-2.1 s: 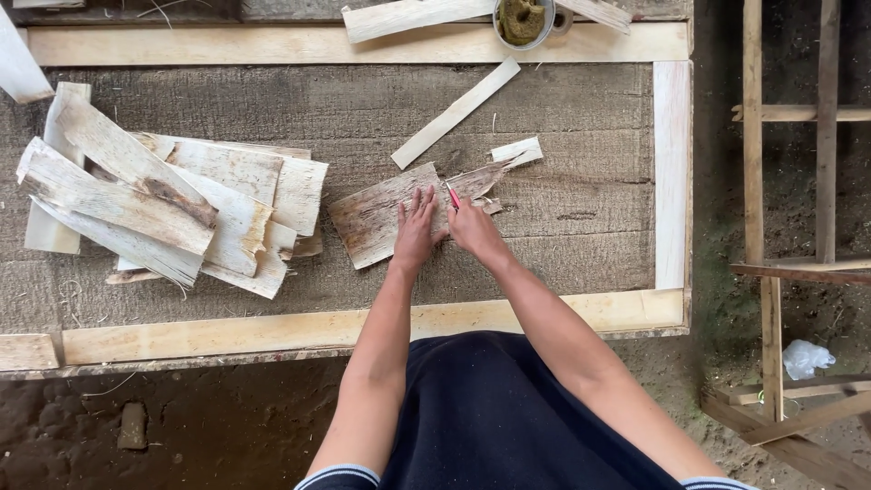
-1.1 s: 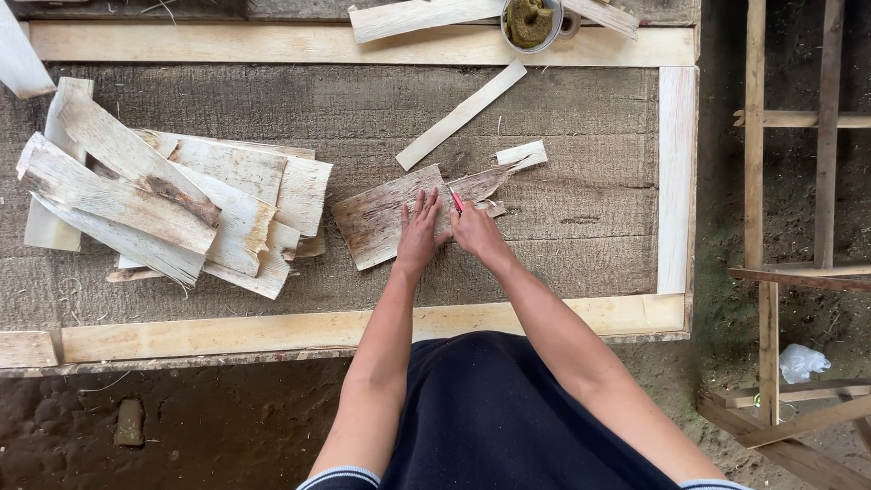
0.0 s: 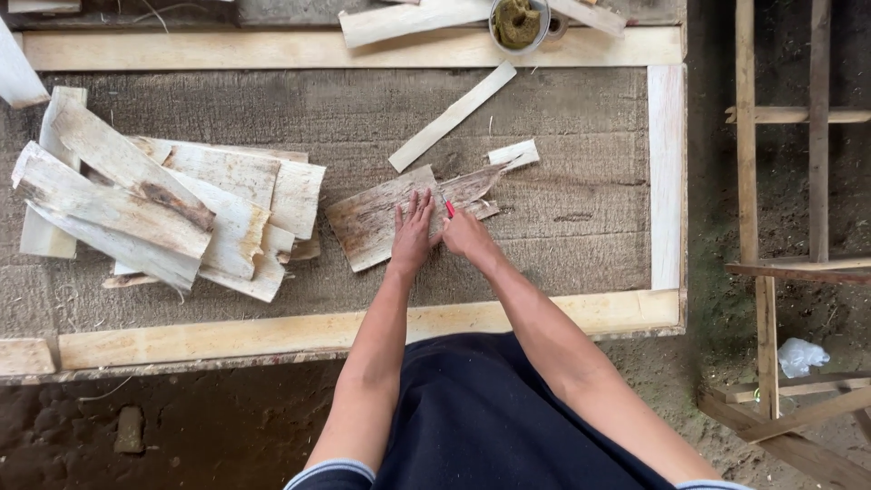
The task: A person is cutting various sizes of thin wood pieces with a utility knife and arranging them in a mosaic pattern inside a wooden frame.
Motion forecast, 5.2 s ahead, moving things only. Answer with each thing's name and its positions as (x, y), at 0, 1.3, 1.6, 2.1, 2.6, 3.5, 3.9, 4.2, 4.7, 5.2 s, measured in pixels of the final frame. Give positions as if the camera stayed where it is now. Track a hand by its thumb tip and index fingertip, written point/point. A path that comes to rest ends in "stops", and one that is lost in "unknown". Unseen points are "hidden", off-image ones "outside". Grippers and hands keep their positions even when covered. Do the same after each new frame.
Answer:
red utility knife: (449, 210) (466, 276) (481, 269) (481, 269) (481, 269) (481, 269) (481, 269) (468, 271) (489, 242) (455, 215)
rectangular brown-streaked veneer piece: (385, 219) (386, 219) (386, 219) (399, 229) (452, 245) (468, 279) (430, 280) (405, 264) (399, 244) (397, 250)
jagged pointed veneer offcut: (474, 188) (474, 188) (471, 194) (492, 191) (548, 197) (568, 201) (547, 141) (555, 127) stops
left hand: (445, 235)/(436, 198) (420, 217)/(403, 173) (418, 216)/(405, 181) (430, 187)/(418, 188) (468, 196)/(459, 196) (480, 231)/(472, 229) (456, 241)/(445, 240) (435, 225)/(426, 229) (425, 213)/(414, 193) (443, 250)/(430, 218)
right hand: (438, 226)/(451, 233) (470, 251)/(485, 243) (475, 220)/(494, 218) (495, 206)/(492, 212) (538, 218)/(533, 222) (566, 206)/(561, 206) (566, 182)/(568, 184) (493, 288)/(496, 266) (500, 268)/(505, 266) (462, 240)/(465, 237)

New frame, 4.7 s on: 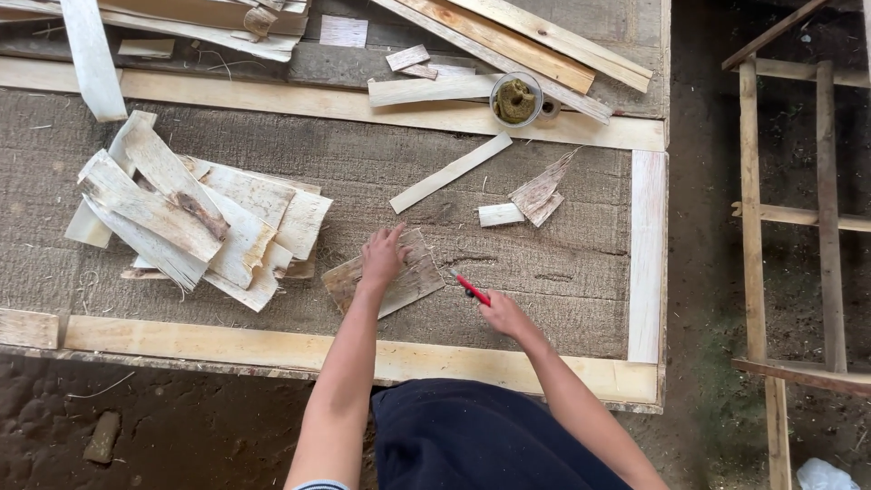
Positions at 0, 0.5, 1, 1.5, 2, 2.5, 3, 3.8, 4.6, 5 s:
red utility knife: (472, 290) (441, 259) (439, 261) (436, 259) (438, 269) (435, 258) (437, 264) (467, 299) (481, 306) (481, 306)
rectangular brown-streaked veneer piece: (384, 276) (380, 280) (381, 280) (380, 279) (379, 276) (381, 280) (381, 277) (383, 282) (423, 283) (447, 293)
left hand: (411, 252)/(405, 232) (421, 287)/(415, 256) (423, 288)/(415, 254) (424, 289)/(416, 254) (423, 288)/(414, 253) (424, 288)/(415, 254) (423, 288)/(414, 254) (419, 282)/(395, 239) (432, 274)/(438, 255) (448, 285)/(455, 267)
right hand: (472, 312)/(480, 312) (437, 277)/(442, 276) (437, 284)/(442, 279) (437, 281)/(442, 278) (441, 296)/(445, 296) (438, 280)/(442, 276) (438, 290)/(443, 285) (472, 318)/(483, 301) (476, 270)/(476, 265) (505, 266)/(501, 269)

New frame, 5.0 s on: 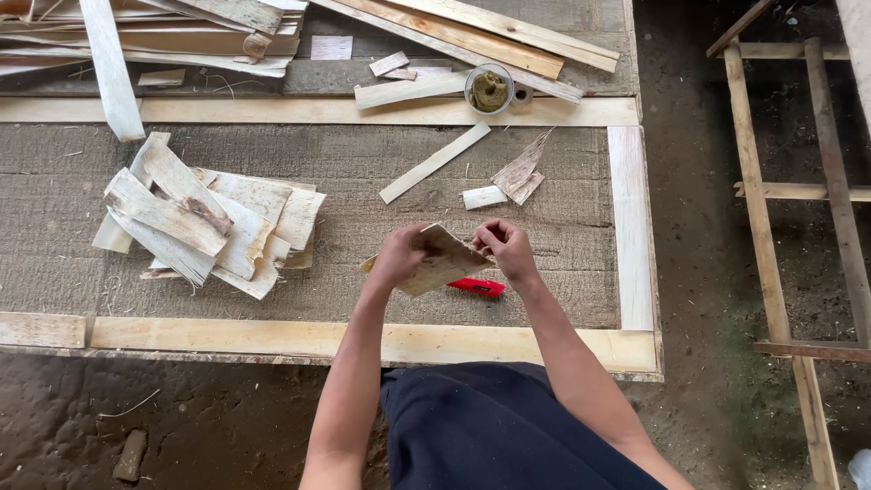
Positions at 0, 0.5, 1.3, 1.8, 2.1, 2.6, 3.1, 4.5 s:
red utility knife: (474, 286) (474, 286) (474, 286) (474, 286) (474, 286) (474, 286) (475, 287) (547, 274)
rectangular brown-streaked veneer piece: (429, 263) (423, 279) (399, 271) (400, 268) (398, 267) (399, 267) (400, 269) (466, 257)
jagged pointed veneer offcut: (521, 173) (521, 173) (533, 177) (479, 194) (479, 196) (434, 109) (391, 57) (391, 57)
small white veneer piece: (485, 197) (485, 197) (485, 197) (491, 199) (488, 205) (414, 125) (368, 66) (368, 66)
left hand: (431, 257)/(436, 239) (427, 269)/(421, 253) (418, 251)/(408, 232) (418, 249)/(407, 228) (418, 248)/(407, 229) (417, 245)/(406, 226) (411, 240)/(407, 234) (419, 268)/(411, 256)
right hand: (479, 231)/(476, 234) (481, 260)/(483, 254) (518, 175)/(521, 175) (482, 206)/(501, 184) (478, 212)/(495, 191) (422, 100)/(426, 99) (463, 279)/(467, 260) (518, 279)/(527, 273)

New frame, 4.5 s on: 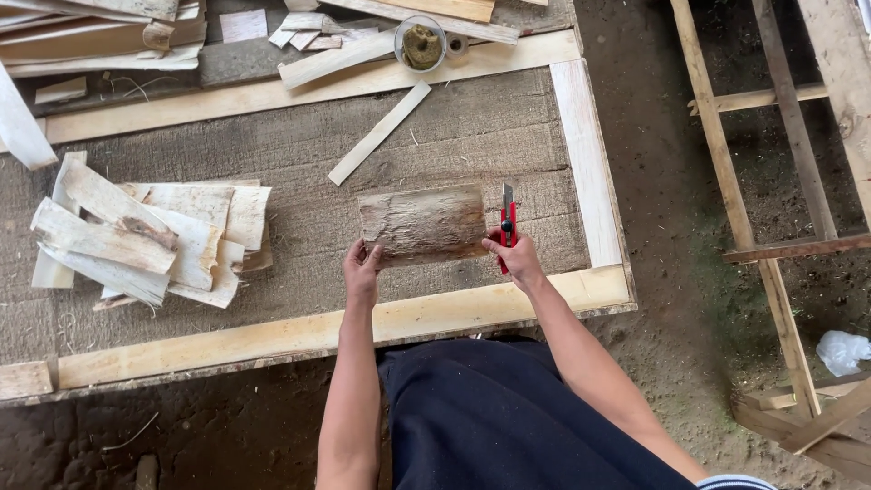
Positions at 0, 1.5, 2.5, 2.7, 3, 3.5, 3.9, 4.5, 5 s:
red utility knife: (508, 227) (540, 298) (595, 241) stops
rectangular brown-streaked veneer piece: (423, 226) (443, 278) (516, 250) (513, 251) (514, 249) (533, 248) stops
left hand: (379, 247)/(369, 236) (394, 288)/(387, 272) (468, 264)/(457, 250) (470, 267)/(453, 251) (485, 275)/(456, 252) (500, 275)/(473, 246) (501, 274)/(478, 245) (495, 276)/(476, 246) (493, 277)/(475, 245)
right hand: (479, 238)/(488, 231) (531, 287)/(529, 288) (587, 255)/(598, 233) stops

